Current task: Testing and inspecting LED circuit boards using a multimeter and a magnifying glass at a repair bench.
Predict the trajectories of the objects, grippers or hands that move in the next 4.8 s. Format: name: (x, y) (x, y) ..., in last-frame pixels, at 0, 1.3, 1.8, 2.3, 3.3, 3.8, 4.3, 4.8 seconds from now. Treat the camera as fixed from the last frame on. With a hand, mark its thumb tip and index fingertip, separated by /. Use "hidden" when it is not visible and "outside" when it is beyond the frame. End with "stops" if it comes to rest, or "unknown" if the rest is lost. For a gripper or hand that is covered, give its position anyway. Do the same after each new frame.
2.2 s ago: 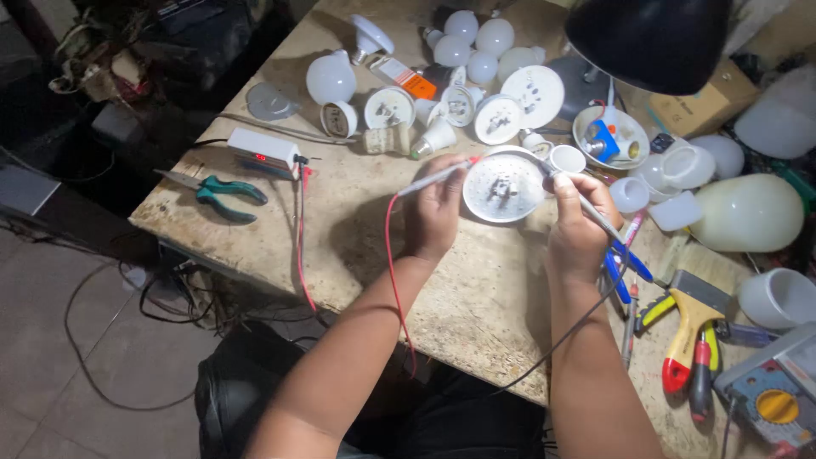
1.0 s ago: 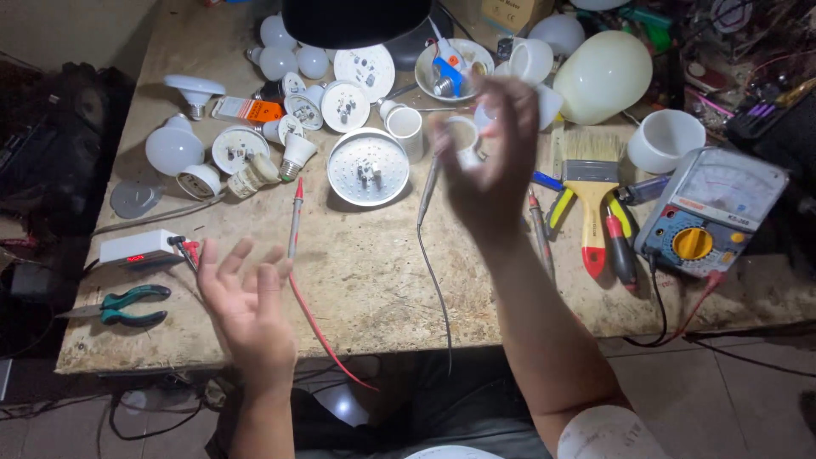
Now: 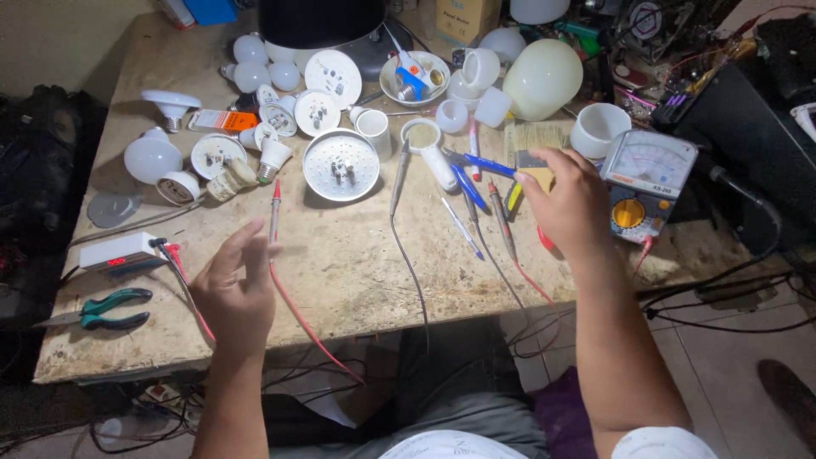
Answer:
large open LED bulb with exposed circuit board: (340, 166) (340, 166) (340, 166) (339, 163) (326, 161) (329, 131) (338, 129) (328, 133)
white magnifying glass: (427, 148) (431, 105) (385, 155) (386, 114) (367, 125) (343, 154) (338, 163) (338, 156)
red-tipped test probe with red lead: (274, 214) (274, 212) (220, 225) stops
left hand: (262, 239)/(261, 223) (282, 230)/(264, 223) (220, 251)/(210, 249) (286, 157)/(303, 165) (335, 197)/(292, 129) (342, 192)/(299, 124) (353, 188)/(307, 114) (355, 177)/(294, 116)
right hand: (522, 179)/(531, 154) (425, 141)/(438, 135) (387, 204)/(408, 179) (361, 153)/(384, 139) (348, 165)/(364, 154) (344, 184)/(358, 173) (341, 191)/(350, 180) (341, 184)/(353, 172)

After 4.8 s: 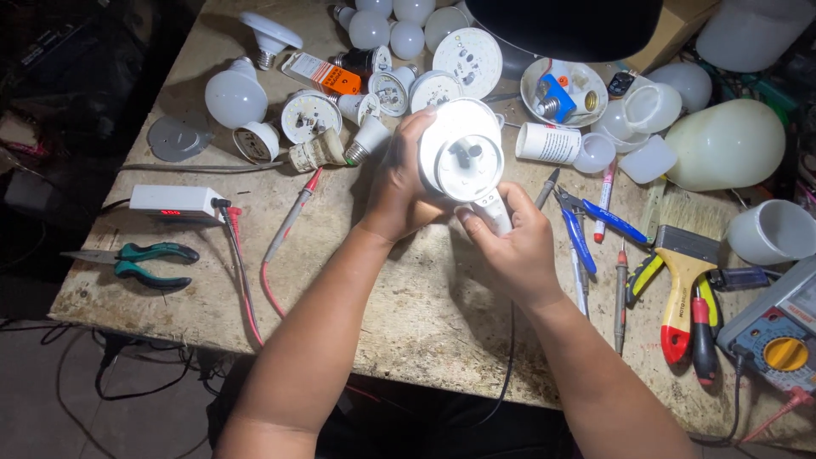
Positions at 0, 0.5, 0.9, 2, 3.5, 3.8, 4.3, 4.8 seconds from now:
large open LED bulb with exposed circuit board: (459, 140) (450, 133) (448, 133) (440, 125) (446, 138) (447, 141) (454, 144) (462, 146)
white magnifying glass: (477, 182) (458, 198) (454, 202) (495, 178) (488, 181) (496, 177) (489, 182) (480, 188)
left hand: (473, 204)/(434, 112) (462, 204)/(408, 108) (463, 200)/(402, 108) (468, 182)/(394, 101) (466, 194)/(408, 109) (466, 197)/(413, 110) (467, 200)/(425, 117) (467, 202)/(429, 122)
right hand: (462, 213)/(481, 203) (449, 228)/(464, 206) (450, 231)/(462, 206) (482, 210)/(500, 189) (480, 214)/(495, 191) (488, 210)/(504, 189) (481, 212)/(499, 189) (471, 215)/(491, 194)

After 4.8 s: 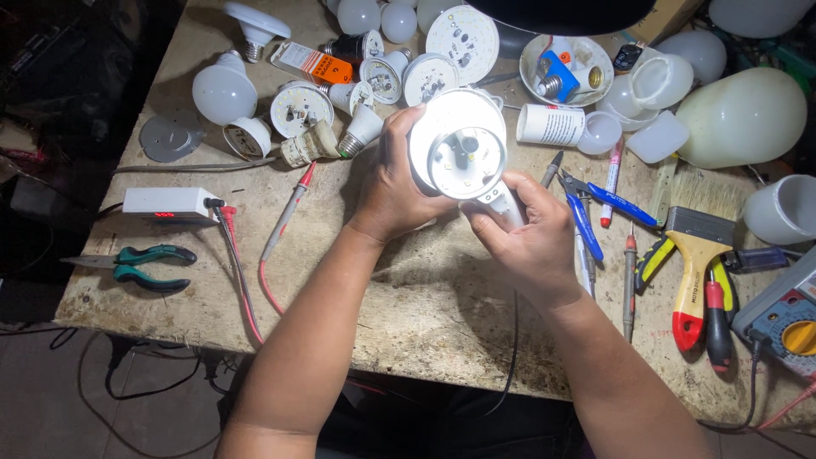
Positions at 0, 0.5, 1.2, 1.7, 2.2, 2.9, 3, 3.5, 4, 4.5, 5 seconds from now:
large open LED bulb with exposed circuit board: (456, 134) (455, 132) (446, 135) (446, 136) (446, 136) (431, 119) (432, 119) (432, 118) (417, 106) (424, 122) (444, 127)
white magnifying glass: (477, 177) (480, 176) (497, 165) (507, 161) (505, 161) (483, 173) (481, 173) (527, 144) (562, 131) (550, 134) (452, 192)
left hand: (465, 192)/(420, 110) (464, 190)/(416, 108) (465, 195)/(417, 107) (464, 194)/(417, 105) (463, 195)/(416, 106) (456, 173)/(385, 89) (456, 174)/(386, 91) (457, 172)/(380, 89) (360, 114)/(402, 108) (456, 184)/(378, 96) (460, 208)/(404, 103)
right hand: (468, 206)/(488, 183) (471, 206)/(490, 180) (485, 195)/(504, 172) (491, 193)/(513, 169) (491, 194)/(513, 170) (477, 207)/(495, 179) (473, 207)/(490, 180) (496, 177)/(512, 163) (532, 151)/(538, 164) (523, 157)/(529, 161) (452, 219)/(461, 194)

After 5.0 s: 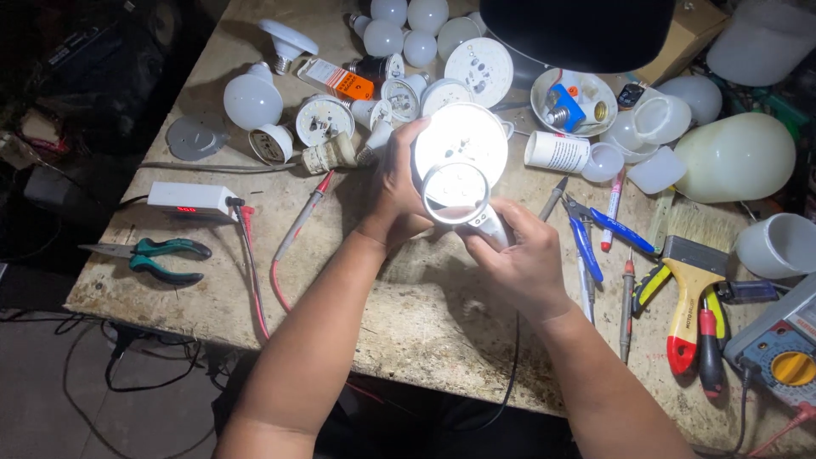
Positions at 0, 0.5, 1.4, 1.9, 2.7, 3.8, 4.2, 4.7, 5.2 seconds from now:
left hand: (470, 221)/(425, 120) (470, 205)/(432, 122) (478, 195)/(430, 118) (481, 207)/(430, 121) (474, 202)/(418, 115) (475, 198)/(417, 115) (478, 204)/(415, 111) (481, 207)/(418, 114) (488, 205)/(428, 116)
right hand: (463, 231)/(474, 207) (471, 226)/(486, 205) (475, 225)/(491, 204) (472, 229)/(483, 206) (463, 233)/(474, 206) (461, 237)/(471, 211) (476, 226)/(491, 202) (474, 226)/(489, 202) (470, 229)/(482, 205)

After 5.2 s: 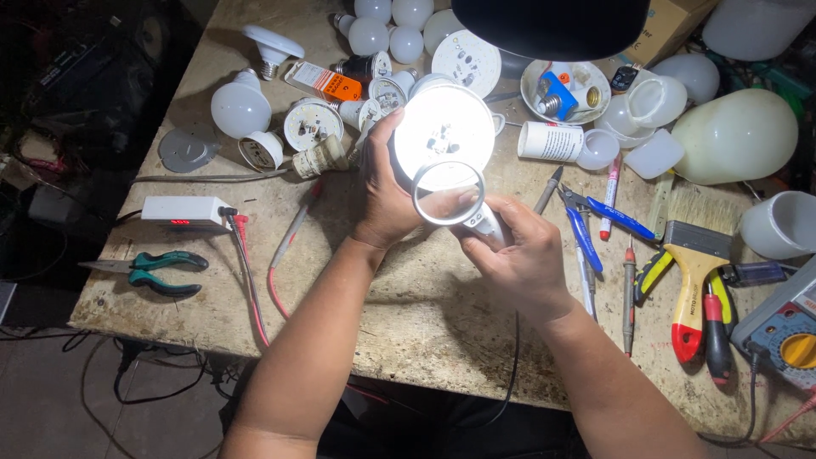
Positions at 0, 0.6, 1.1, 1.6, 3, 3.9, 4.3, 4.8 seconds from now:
white magnifying glass: (460, 204) (453, 210) (455, 207) (476, 193) (492, 185) (501, 180) stops
left hand: (478, 202)/(411, 115) (472, 198)/(406, 115) (470, 200)/(403, 116) (466, 193)/(405, 115) (457, 201)/(403, 115) stops
right hand: (460, 228)/(471, 203) (456, 230)/(464, 206) (457, 232)/(467, 206) (472, 218)/(490, 193) (483, 212)/(504, 188) (488, 206)/(511, 181) (488, 206)/(515, 180) (491, 209)/(509, 176)

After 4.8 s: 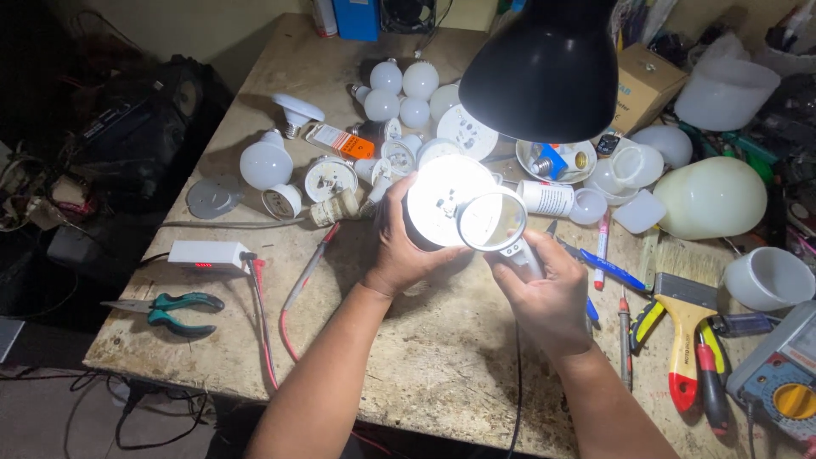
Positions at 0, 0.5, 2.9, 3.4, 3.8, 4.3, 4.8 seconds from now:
large open LED bulb with exposed circuit board: (449, 199) (456, 198) (457, 381) (457, 381) (457, 381) (457, 381) (577, 371)
white magnifying glass: (501, 236) (497, 230) (595, 395) stops
gray test probe with black lead: (551, 228) (551, 228) (551, 228) (551, 228) (551, 228) (532, 263) (546, 184)
right hand: (492, 260)/(508, 231) (490, 256)/(506, 234) (582, 401)/(592, 371) (633, 336)/(647, 311) (566, 340)/(561, 316) (550, 296)/(546, 293) (506, 270)/(544, 221)

